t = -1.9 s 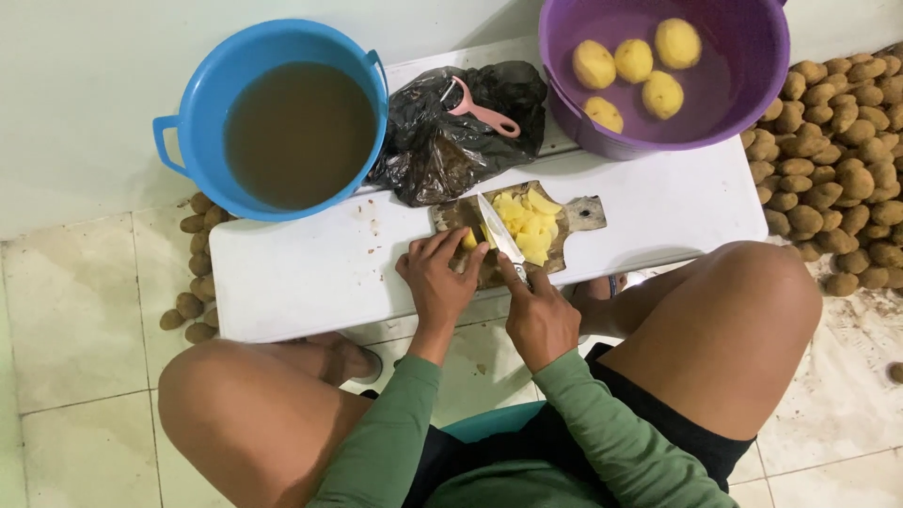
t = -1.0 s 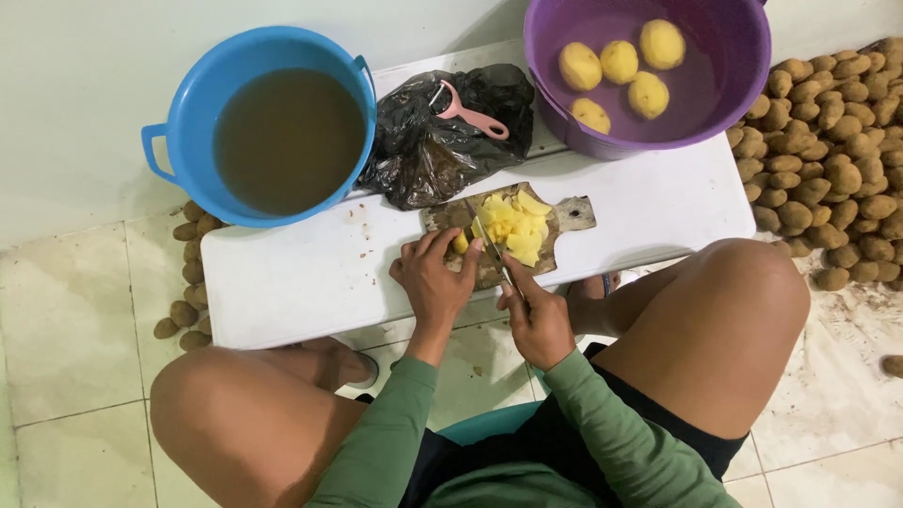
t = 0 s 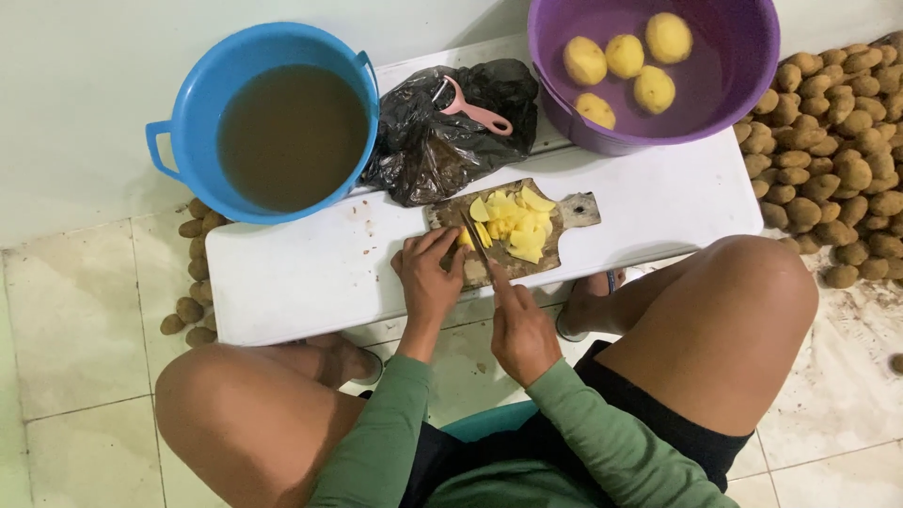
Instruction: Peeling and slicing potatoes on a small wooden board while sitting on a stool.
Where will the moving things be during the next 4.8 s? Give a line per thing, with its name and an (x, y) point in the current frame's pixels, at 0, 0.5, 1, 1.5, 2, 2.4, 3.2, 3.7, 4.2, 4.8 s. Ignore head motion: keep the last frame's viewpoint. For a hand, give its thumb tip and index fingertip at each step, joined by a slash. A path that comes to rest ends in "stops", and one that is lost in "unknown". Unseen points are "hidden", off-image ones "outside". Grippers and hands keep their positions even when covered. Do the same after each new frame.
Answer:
right hand: (504, 306)/(493, 266) (496, 304)/(486, 259) (491, 307)/(481, 262) (495, 301)/(488, 252) (493, 304)/(484, 258) (489, 306)/(479, 260) (500, 317)/(491, 265) (498, 312)/(492, 264) (496, 308)/(489, 262) (519, 329)/(512, 280)

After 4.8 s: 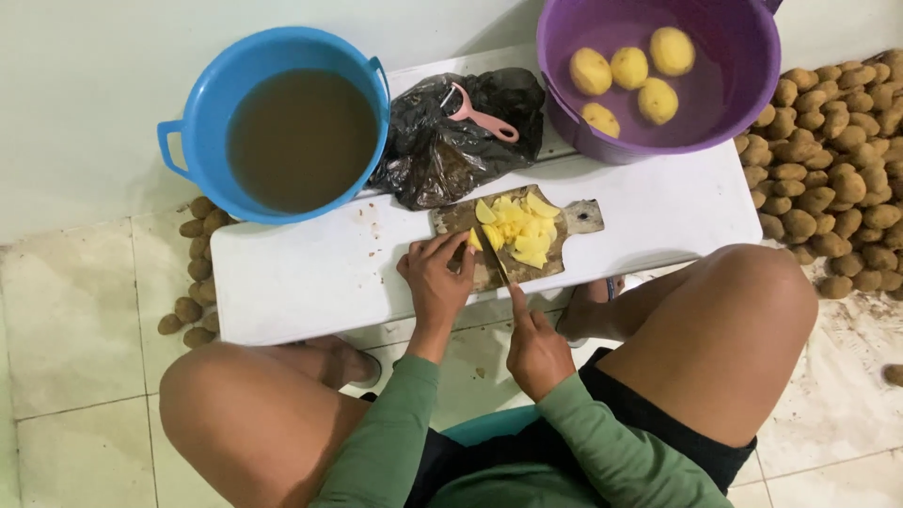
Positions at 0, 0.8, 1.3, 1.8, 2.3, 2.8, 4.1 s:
kitchen knife: (499, 264) (487, 258) (482, 261) (487, 262) (489, 264) (481, 258) (498, 260)
right hand: (522, 333)/(516, 285) (499, 311)/(493, 266) (492, 308)/(485, 258) (502, 320)/(495, 269) (502, 314)/(497, 268) (493, 308)/(486, 259) (517, 314)/(514, 270)

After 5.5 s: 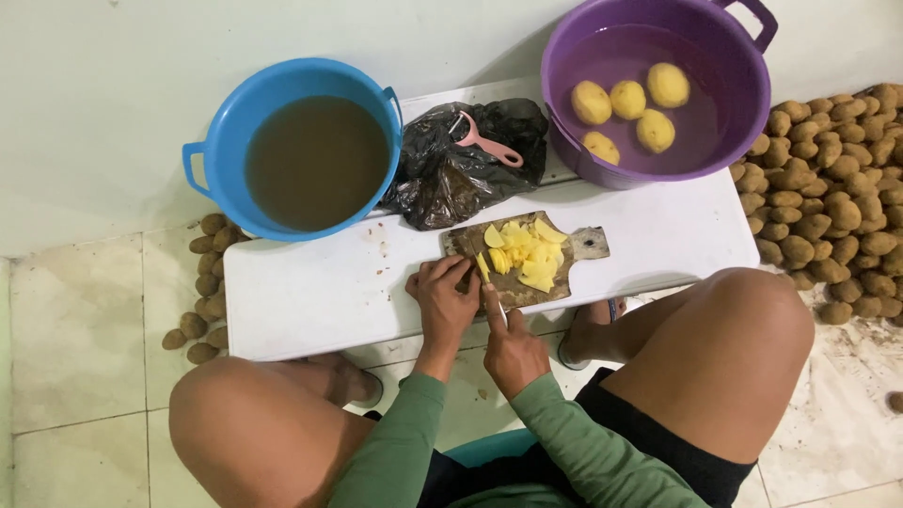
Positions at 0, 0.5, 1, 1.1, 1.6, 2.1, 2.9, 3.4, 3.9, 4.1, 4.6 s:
right hand: (497, 333)/(488, 288) (501, 328)/(493, 280) (500, 331)/(494, 287) (500, 331)/(492, 285) (495, 328)/(485, 281) (512, 336)/(509, 289) (500, 338)/(490, 292) (502, 331)/(495, 283) (500, 334)/(492, 289) (498, 335)/(489, 290) (494, 337)/(484, 289)

